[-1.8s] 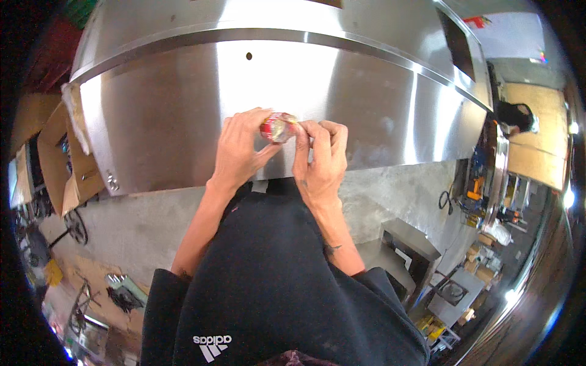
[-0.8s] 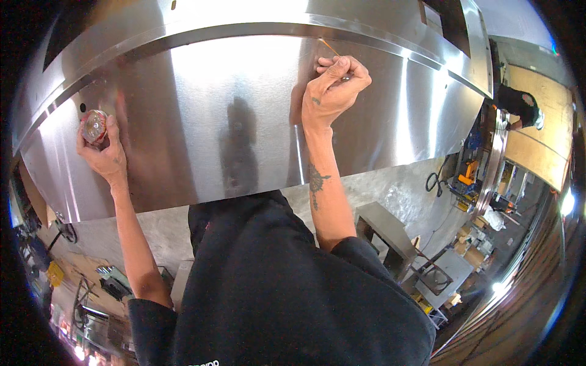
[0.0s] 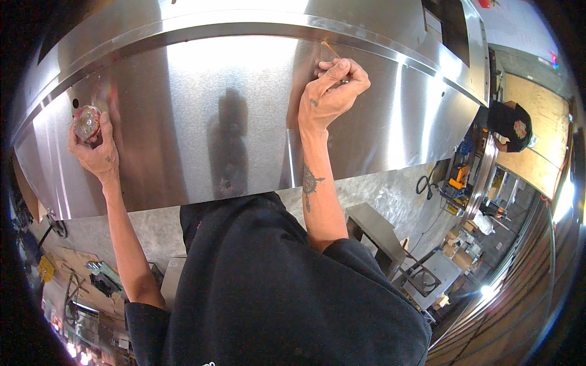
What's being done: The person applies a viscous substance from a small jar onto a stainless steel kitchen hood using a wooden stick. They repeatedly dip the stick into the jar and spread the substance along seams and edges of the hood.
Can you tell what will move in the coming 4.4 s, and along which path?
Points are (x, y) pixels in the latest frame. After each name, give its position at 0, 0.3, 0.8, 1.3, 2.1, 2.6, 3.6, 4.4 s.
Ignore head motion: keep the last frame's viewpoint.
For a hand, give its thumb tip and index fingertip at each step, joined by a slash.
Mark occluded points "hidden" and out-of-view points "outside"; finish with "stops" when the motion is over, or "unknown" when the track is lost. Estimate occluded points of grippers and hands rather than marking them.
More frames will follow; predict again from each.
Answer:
small clear jar with red label: (88, 124) (88, 123) (89, 120) (165, 144) (215, 133) (167, 101) (160, 108) (183, 99)
thin wooden stick: (333, 52) (334, 51) (326, 64) (208, 177) (332, 166) (409, 83) (402, 73) (377, 109)
left hand: (107, 113)/(76, 119) (105, 111)/(75, 119) (108, 110)/(77, 115) (172, 153)/(142, 135) (226, 145)/(203, 116) (190, 93)/(149, 92) (183, 98)/(141, 101) (208, 94)/(168, 86)
right hand: (339, 61)/(341, 64) (339, 61)/(342, 64) (332, 74)/(334, 77) (226, 188)/(231, 185) (345, 181)/(346, 180) (413, 92)/(412, 92) (406, 81)/(407, 82) (387, 121)/(385, 119)

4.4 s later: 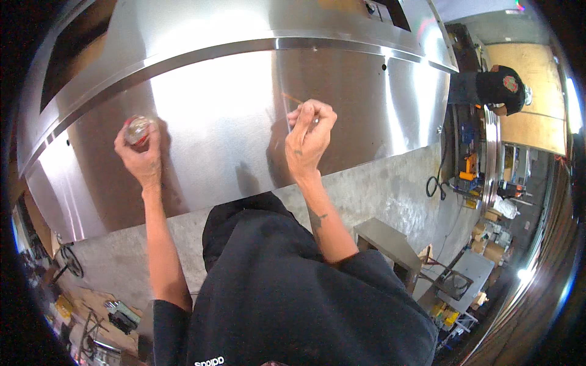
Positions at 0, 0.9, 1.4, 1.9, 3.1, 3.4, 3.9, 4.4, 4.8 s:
small clear jar with red label: (138, 131) (274, 146) (259, 100) (252, 105) (250, 106) (251, 105) (290, 112) (343, 142) (349, 119)
thin wooden stick: (293, 100) (295, 153) (396, 85) (388, 64) (386, 63) (387, 67) (371, 111) (364, 144) (409, 123)
left hand: (156, 124)/(128, 122) (273, 157)/(264, 131) (276, 106)/(248, 88) (268, 107)/(241, 93) (266, 108)/(240, 93) (267, 107)/(240, 93) (299, 122)/(282, 101) (338, 154)/(339, 129) (350, 130)/(344, 107)
right hand: (306, 107)/(307, 108) (298, 158)/(305, 153) (401, 93)/(402, 94) (394, 69)/(394, 71) (390, 67)/(391, 69) (391, 73)/(392, 74) (380, 117)/(383, 118) (365, 149)/(372, 145) (415, 128)/(419, 128)

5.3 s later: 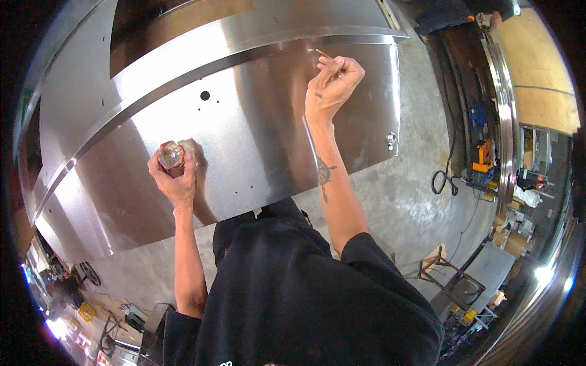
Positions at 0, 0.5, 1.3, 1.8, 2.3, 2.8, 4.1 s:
small clear jar with red label: (171, 156) (170, 159) (183, 154) (254, 136) (245, 132) (224, 134) (230, 131)
thin wooden stick: (325, 55) (319, 53) (293, 98) (270, 136) (341, 97) (394, 48) (379, 81)
left hand: (186, 153)/(159, 148) (188, 154)/(158, 151) (200, 154)/(174, 143) (260, 150)/(239, 124) (255, 143)/(231, 120) (240, 137)/(212, 122) (246, 137)/(220, 121)
right hand: (334, 59)/(338, 60) (328, 56)/(333, 59) (310, 103)/(315, 103) (275, 138)/(282, 131) (352, 101)/(358, 102) (404, 51)/(403, 55) (390, 88)/(388, 91)

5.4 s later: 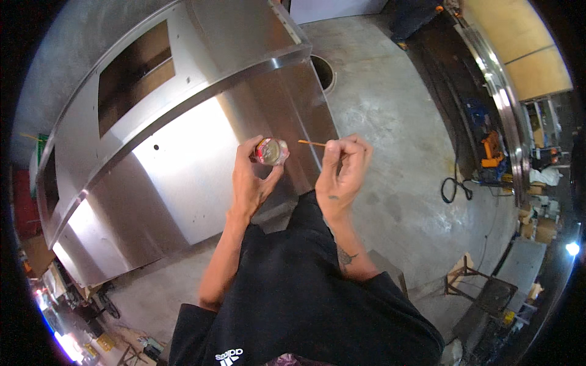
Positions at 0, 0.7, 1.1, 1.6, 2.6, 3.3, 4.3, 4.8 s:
small clear jar with red label: (270, 152) (241, 145) (240, 145) (238, 146) (239, 142) (239, 144) (239, 142) (251, 150)
thin wooden stick: (313, 143) (294, 58) (283, 60) (283, 54) (282, 60) (280, 61) (283, 61) (324, 92)
left hand: (279, 162)/(258, 137) (258, 145)/(227, 139) (258, 144)/(226, 140) (254, 146)/(225, 142) (256, 144)/(227, 138) (255, 144)/(226, 140) (257, 143)/(226, 139) (269, 152)/(238, 144)
right hand: (326, 143)/(333, 142) (307, 56)/(301, 62) (294, 57)/(290, 63) (297, 53)/(290, 57) (292, 57)/(288, 60) (291, 58)/(287, 61) (294, 58)/(290, 62) (339, 88)/(333, 95)

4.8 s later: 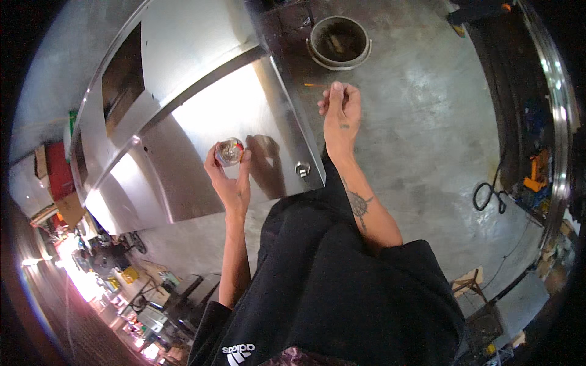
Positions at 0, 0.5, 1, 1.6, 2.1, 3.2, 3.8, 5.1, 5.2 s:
small clear jar with red label: (229, 153) (259, 202) (249, 225) (289, 219) (313, 248) (319, 248) stops
thin wooden stick: (317, 86) (275, 207) (251, 231) (291, 166) (302, 170) stops
left hand: (247, 155)/(217, 145) (268, 210)/(242, 195) (265, 229)/(230, 227) (301, 210)/(277, 227) (319, 239)/(306, 254) (326, 239)/(312, 254) stops
right hand: (336, 83)/(331, 89) (286, 206)/(289, 203) (258, 229)/(253, 228) (297, 162)/(299, 153) (307, 167)/(305, 162) stops

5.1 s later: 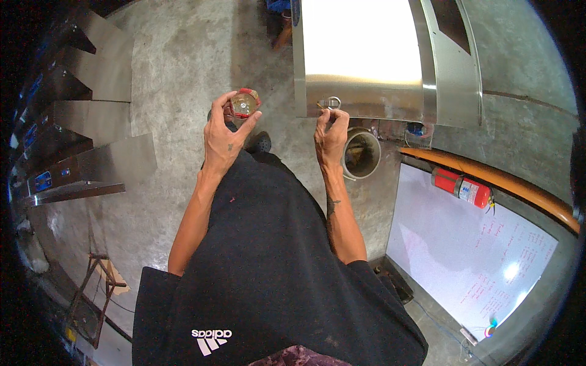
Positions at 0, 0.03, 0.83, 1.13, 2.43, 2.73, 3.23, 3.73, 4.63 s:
small clear jar with red label: (244, 104) (244, 104) (243, 102) (245, 103) (278, 106) (273, 106) (267, 107) stops
thin wooden stick: (321, 107) (321, 107) (345, 92) (345, 91) (300, 108) (353, 96) (343, 102) stops
left hand: (257, 115)/(236, 92) (257, 114)/(235, 92) (258, 114)/(236, 91) (259, 114)/(237, 90) (279, 121)/(270, 88) (277, 120)/(264, 89) (274, 120)/(258, 91) stops
right hand: (324, 112)/(330, 112) (324, 111)/(330, 112) (346, 99)/(350, 100) (347, 97)/(351, 98) (309, 111)/(316, 108) (364, 100)/(365, 103) (353, 102)/(357, 104) stops

